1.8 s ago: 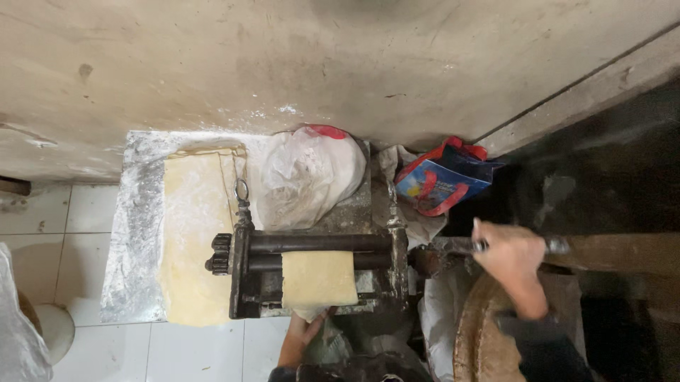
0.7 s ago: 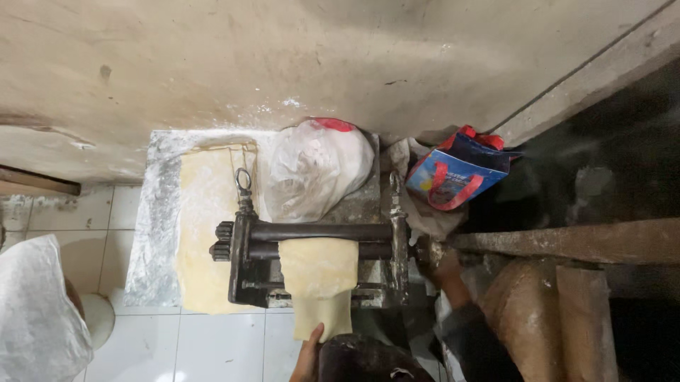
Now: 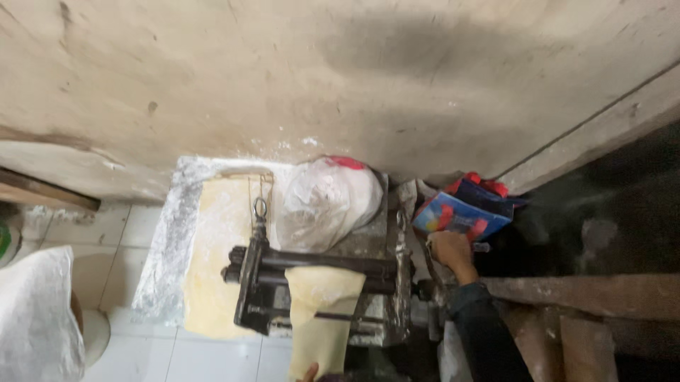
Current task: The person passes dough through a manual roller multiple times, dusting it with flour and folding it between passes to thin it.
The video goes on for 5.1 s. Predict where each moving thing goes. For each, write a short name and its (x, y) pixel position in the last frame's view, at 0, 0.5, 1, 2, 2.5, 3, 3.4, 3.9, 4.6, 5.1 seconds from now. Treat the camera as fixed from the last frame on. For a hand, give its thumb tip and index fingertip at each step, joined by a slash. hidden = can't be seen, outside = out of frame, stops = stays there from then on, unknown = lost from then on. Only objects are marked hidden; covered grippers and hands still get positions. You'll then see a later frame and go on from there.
rectangular dough sheet: (321, 318) (321, 302) (320, 313) (321, 315) (220, 380) (156, 325) (213, 248) (223, 240) (228, 241) (225, 246)
metal roller crank handle: (448, 246) (512, 321) (449, 319) (455, 332) outside hidden hidden hidden hidden hidden
left hand: (317, 337)/(312, 326) (311, 340)/(314, 338) (305, 360)/(310, 356) (294, 347)/(300, 343) outside/(220, 349) (143, 313)/(159, 316) (172, 215)/(179, 207) (197, 298)/(182, 292) (211, 312)/(205, 313) (217, 315)/(223, 314)
right hand: (431, 242)/(434, 245) (491, 288)/(500, 313) (428, 318)/(441, 314) (433, 338)/(443, 318) outside (138, 344)/(142, 323) (209, 187)/(208, 180) (246, 180)/(249, 172) (248, 167)/(246, 155) (309, 196)/(310, 187)

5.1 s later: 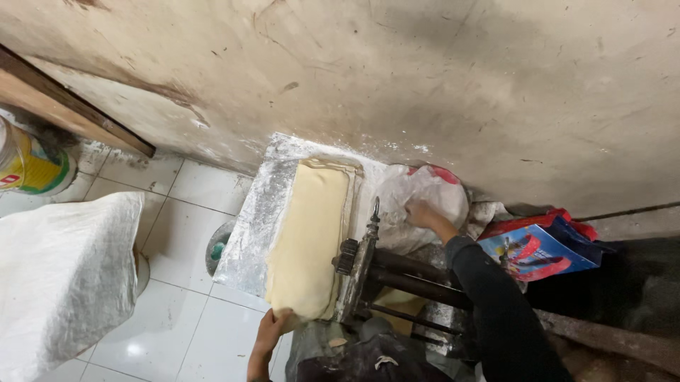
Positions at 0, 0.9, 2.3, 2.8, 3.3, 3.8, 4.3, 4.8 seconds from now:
rectangular dough sheet: (309, 242) (303, 244) (298, 228) (285, 232) (302, 248) stops
irregular piece of dough: (396, 308) (396, 308) (396, 308) (396, 308) (396, 308) (392, 318) (390, 314) outside
left hand: (290, 308)/(291, 306) (284, 301)/(288, 305) (275, 302)/(284, 298) (246, 296)/(267, 295) (236, 344)/(252, 329) (254, 361)/(263, 354) (279, 339)/(289, 336) outside
right hand: (399, 214)/(400, 205) (375, 186)/(379, 177) (279, 245)/(282, 224) (259, 253)/(261, 239) (308, 354)/(305, 345) (397, 314)/(418, 296) (405, 304)/(409, 298) outside

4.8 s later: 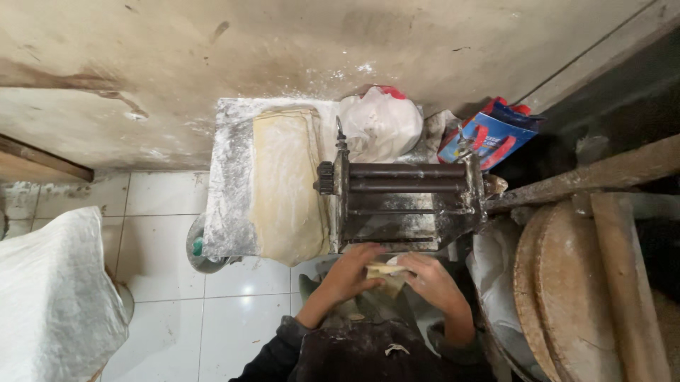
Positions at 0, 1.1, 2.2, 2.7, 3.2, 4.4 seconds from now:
irregular piece of dough: (387, 275) (452, 143) (447, 143) (424, 142) (438, 154) (398, 226)
metal roller crank handle: hidden (499, 241) (480, 202) (480, 221) (581, 222) (482, 188)
left hand: (380, 281)/(383, 250) (455, 126)/(466, 111) (448, 137)/(449, 121) (444, 136)/(443, 122) (437, 148)/(441, 135) (388, 226)/(388, 221)
right hand: (402, 274)/(397, 261) (486, 247)/(495, 245) (467, 201)/(468, 197) (466, 221)/(474, 224) (545, 212)/(554, 214) (466, 185)/(469, 184)

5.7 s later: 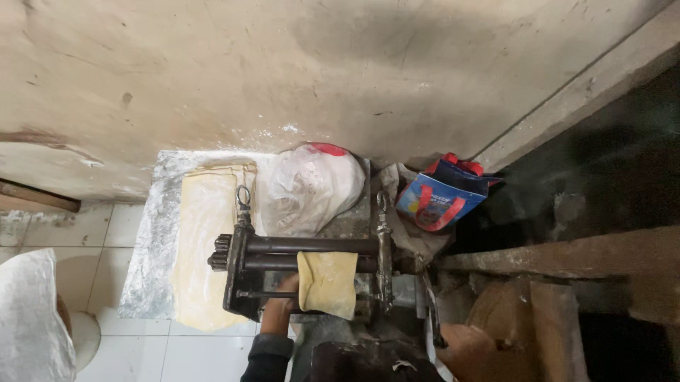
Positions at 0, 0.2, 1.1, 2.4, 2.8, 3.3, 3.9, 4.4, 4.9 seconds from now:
irregular piece of dough: (327, 283) (327, 292) (329, 292) (340, 288) (350, 278) (349, 283) (349, 274) (351, 265) (347, 268)
metal roller crank handle: (455, 342) (489, 296) (492, 309) (432, 256) (482, 354) (430, 258) (492, 272) (445, 344) (440, 220)
left hand: (311, 272)/(317, 267) (311, 276)/(316, 265) (306, 281)/(307, 272) (316, 290)/(320, 278) (321, 280)/(323, 275) (327, 288)/(329, 277) (335, 283)/(337, 272) (334, 279)/(331, 266) (346, 283)/(349, 273)
right hand: (428, 339)/(447, 339) (478, 264)/(471, 294) (459, 302)/(470, 306) (410, 268)/(418, 269) (450, 345)/(463, 345) (408, 253)/(412, 254) (488, 240)/(482, 272) (417, 341)/(441, 347) (430, 219)/(437, 217)

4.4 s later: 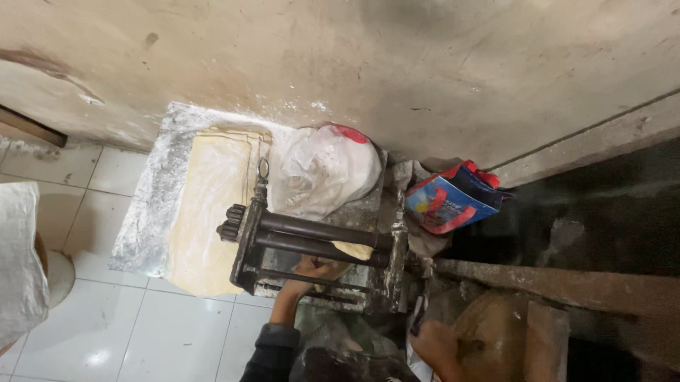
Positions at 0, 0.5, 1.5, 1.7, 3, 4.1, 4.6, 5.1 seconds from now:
irregular piece of dough: (353, 253) (350, 255) (339, 291) (331, 301) outside (140, 255) (181, 230) (182, 227)
metal roller crank handle: (431, 337) (446, 219) (433, 231) (430, 273) hidden hidden hidden hidden
left hand: (335, 264)/(331, 251) (347, 270)/(351, 261) (345, 313)/(341, 311) (333, 328)/(336, 322) outside (151, 348)/(174, 332) (163, 189)/(172, 190) (172, 157)/(179, 155)
right hand: (405, 332)/(427, 339) (436, 217)/(443, 216) (417, 219)/(418, 222) (415, 267)/(409, 255) (85, 149)/(82, 127) (148, 335)/(162, 318) (191, 269)/(205, 256) (202, 252)/(212, 238)

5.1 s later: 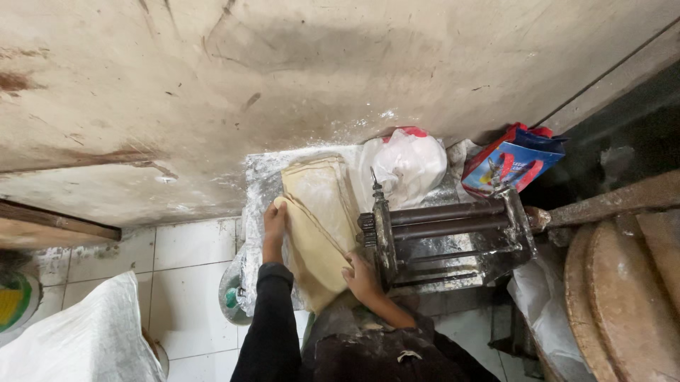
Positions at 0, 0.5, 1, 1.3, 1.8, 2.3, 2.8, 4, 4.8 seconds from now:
irregular piece of dough: (314, 255) (315, 256) (323, 290) (351, 288) (451, 209) (507, 166) (495, 177) (466, 263) (445, 258)
metal roller crank handle: hidden hidden hidden hidden hidden (562, 219) (557, 274) (568, 157) (534, 246)
left hand: (285, 198)/(288, 195) (282, 219)/(281, 211) (291, 274)/(314, 258) (302, 252)/(337, 239) (449, 190)/(466, 188) (504, 146)/(510, 148) (487, 156)/(490, 149) (468, 287)/(464, 271) (436, 281)/(434, 272)
right hand: (344, 270)/(347, 255) (338, 296)/(345, 283) (376, 309)/(365, 287) (397, 316)/(395, 304) (466, 259)/(466, 244) (556, 221)/(563, 204) (538, 284)/(554, 278) (554, 169)/(544, 160) (515, 256)/(530, 252)

